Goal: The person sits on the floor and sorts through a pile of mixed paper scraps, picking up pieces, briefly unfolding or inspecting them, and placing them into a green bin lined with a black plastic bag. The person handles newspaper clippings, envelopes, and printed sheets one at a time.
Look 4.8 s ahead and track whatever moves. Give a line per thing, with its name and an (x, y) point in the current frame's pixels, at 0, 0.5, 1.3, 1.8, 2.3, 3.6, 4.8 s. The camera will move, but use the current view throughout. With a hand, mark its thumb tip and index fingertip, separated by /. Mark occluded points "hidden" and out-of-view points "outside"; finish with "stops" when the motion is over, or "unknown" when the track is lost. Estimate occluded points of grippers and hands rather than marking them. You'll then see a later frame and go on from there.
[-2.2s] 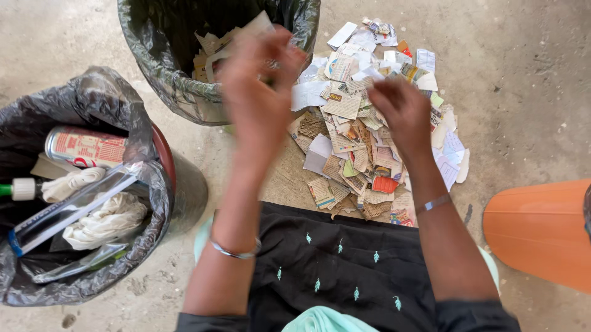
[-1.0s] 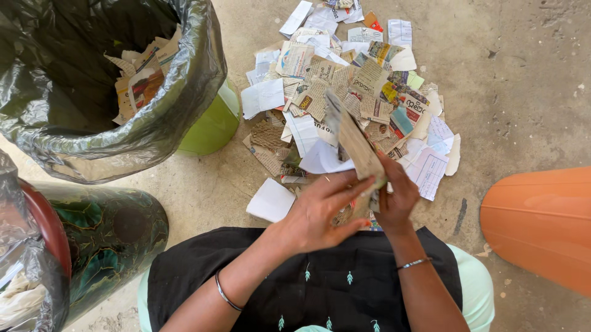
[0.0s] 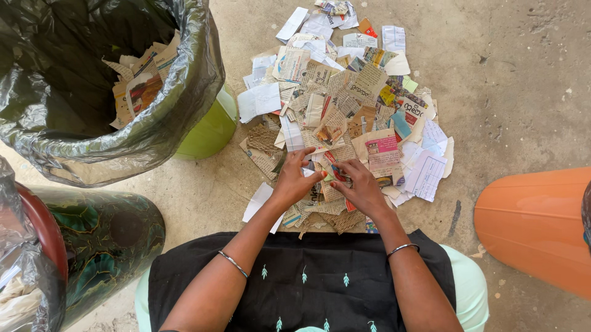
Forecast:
newspaper scrap with orange photo: (328, 132) (321, 134) (310, 163) (322, 149) (315, 113) (136, 94) (136, 94)
left hand: (325, 176)/(314, 148) (322, 167)/(309, 150) (294, 159)/(295, 143) (303, 149)/(296, 128) (284, 128)/(269, 86) (309, 157)/(310, 137) (310, 173)/(301, 132)
right hand: (332, 184)/(337, 164) (342, 147)/(335, 141) (320, 171)/(318, 156) (328, 162)/(331, 154) (316, 134)/(319, 120) (365, 168)/(361, 160) (338, 170)/(328, 160)

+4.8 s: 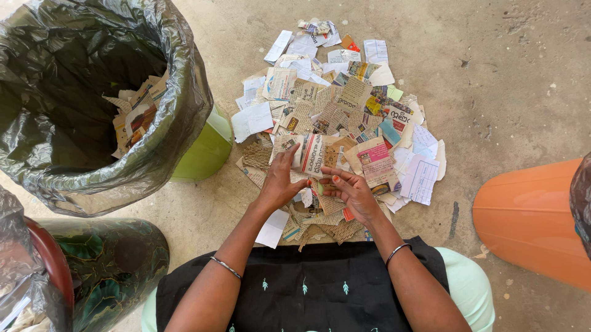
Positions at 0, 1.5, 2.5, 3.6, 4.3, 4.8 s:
newspaper clipping with bold headline: (307, 154) (315, 175) (170, 96) stops
left hand: (308, 185)/(296, 146) (291, 178)/(294, 163) (270, 155)/(253, 134) (318, 186)/(309, 166) (306, 173)/(296, 154) (306, 174)/(298, 158)
right hand: (334, 179)/(324, 171) (329, 167)/(332, 159) (357, 146)/(356, 127) (336, 178)/(339, 156) (346, 188)/(315, 174) (334, 157)/(336, 147)

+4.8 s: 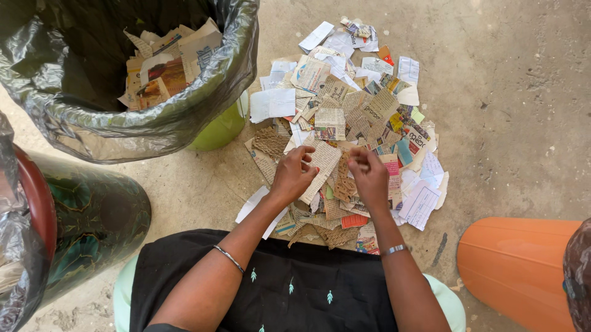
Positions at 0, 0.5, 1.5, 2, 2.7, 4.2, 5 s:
small newspaper scrap with dark picture: hidden (348, 190) (347, 143) (103, 31) hidden hidden hidden
newspaper clipping with purple header: (319, 168) (318, 172) (318, 172) (318, 172) (320, 163) (195, 9) (194, 40)
left hand: (317, 171)/(313, 152) (337, 183)/(337, 140) (326, 145)/(321, 128) (191, 104)/(123, 60) (322, 191)/(315, 165) (140, 89)/(117, 39) (348, 188)/(343, 149)
right hand: (349, 160)/(353, 151) (361, 182)/(356, 174) (358, 149)/(358, 149) (265, 25)/(266, 13) (346, 190)/(345, 179) (222, 25)/(223, 17) (387, 180)/(393, 168)

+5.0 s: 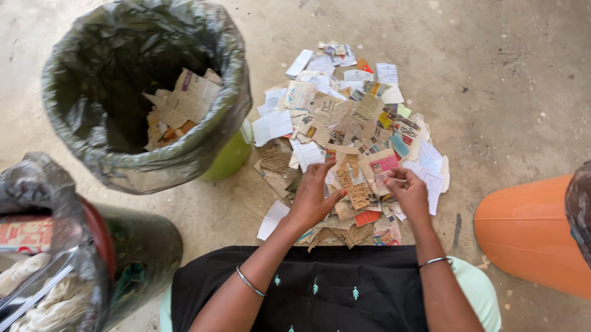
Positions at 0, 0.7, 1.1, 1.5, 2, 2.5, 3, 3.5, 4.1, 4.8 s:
bunch of brown cardboard and newspaper scraps: (351, 179) (341, 178) (320, 164) (318, 151) (316, 140) (264, 99) (133, 60) (165, 110) stops
newspaper clipping with blue adverts: hidden hidden hidden hidden (363, 150) (343, 79) (192, 13) (201, 79) stops
folded white paper square: (274, 220) (274, 220) (274, 220) (274, 220) (274, 220) (274, 220) (274, 220) (274, 220) (309, 218) (349, 191)
newspaper clipping with pink advert: (382, 169) (382, 169) (371, 175) (371, 176) (372, 176) (372, 176) (372, 176) (372, 176) (372, 176) (359, 174)
left hand: (347, 190)/(335, 157) (347, 203)/(336, 177) (320, 180)/(318, 174) (306, 158)/(306, 146) (310, 148)/(307, 144) (252, 116)/(218, 85) (103, 73)/(24, 36) (253, 151)/(246, 130) (294, 206)/(291, 203) (336, 190)/(332, 190)
right hand: (385, 178)/(390, 167) (350, 195)/(349, 173) (361, 180)/(364, 166) (364, 177)/(372, 161) (365, 178)/(348, 156) (298, 124)/(305, 99) (176, 47)/(178, 35) (365, 123)/(362, 97) (388, 179)/(393, 167) (369, 180)/(365, 177)

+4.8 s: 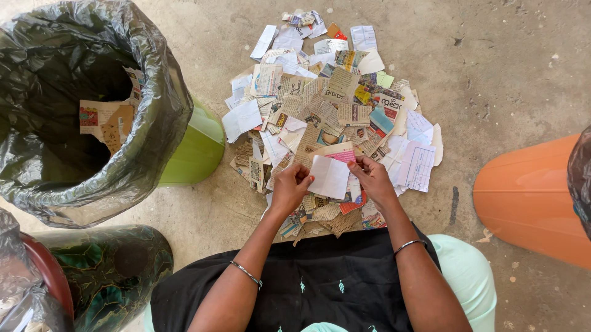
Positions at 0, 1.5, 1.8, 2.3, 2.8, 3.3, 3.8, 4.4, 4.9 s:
folded white paper square: (329, 177) (344, 179) (341, 175) (188, 107) (102, 101) (132, 122) stops
newspaper clipping with pink advert: (338, 158) (337, 161) (335, 154) (152, 57) (74, 67) (115, 105) stops
torn white paper sheet: hidden hidden hidden (311, 186) (311, 186) (311, 186) (317, 178) (324, 174) (328, 172)
left hand: (313, 178)/(309, 178) (313, 173)/(321, 167) (326, 176)/(318, 156) (144, 118)/(112, 85) (74, 111)/(34, 91) (265, 160)/(248, 134) (309, 184)/(300, 157) (310, 175)/(307, 165) (314, 176)/(313, 169)
right hand: (348, 164)/(346, 160) (353, 169)/(350, 161) (347, 166)/(348, 157) (196, 97)/(201, 79) (111, 75)/(105, 41) (343, 145)/(340, 133) (328, 179)/(332, 154) (335, 168)/(335, 157) (328, 172)/(333, 159)

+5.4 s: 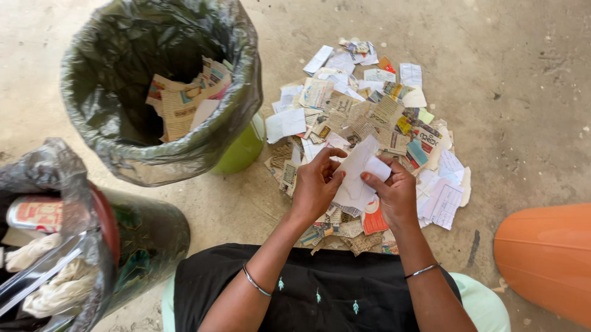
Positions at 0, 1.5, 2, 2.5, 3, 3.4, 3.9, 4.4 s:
torn white paper sheet: (360, 172) (202, 117) stops
brown cardboard strip with red logo: hidden (352, 195) (365, 179) (362, 171) (352, 176) (316, 121) (174, 98) (206, 117)
left hand: (343, 173)/(342, 159) (348, 211)/(342, 188) (351, 207)/(349, 187) (359, 199)/(351, 182) (348, 181)/(346, 180) (310, 138)/(308, 137) (151, 121)/(129, 99) (344, 169)/(337, 141)
right hand: (365, 175)/(370, 158) (351, 211)/(361, 181) (365, 198)/(371, 182) (369, 194)/(364, 183) (371, 192)/(369, 181) (352, 143)/(351, 130) (210, 79)/(205, 59) (386, 178)/(389, 166)

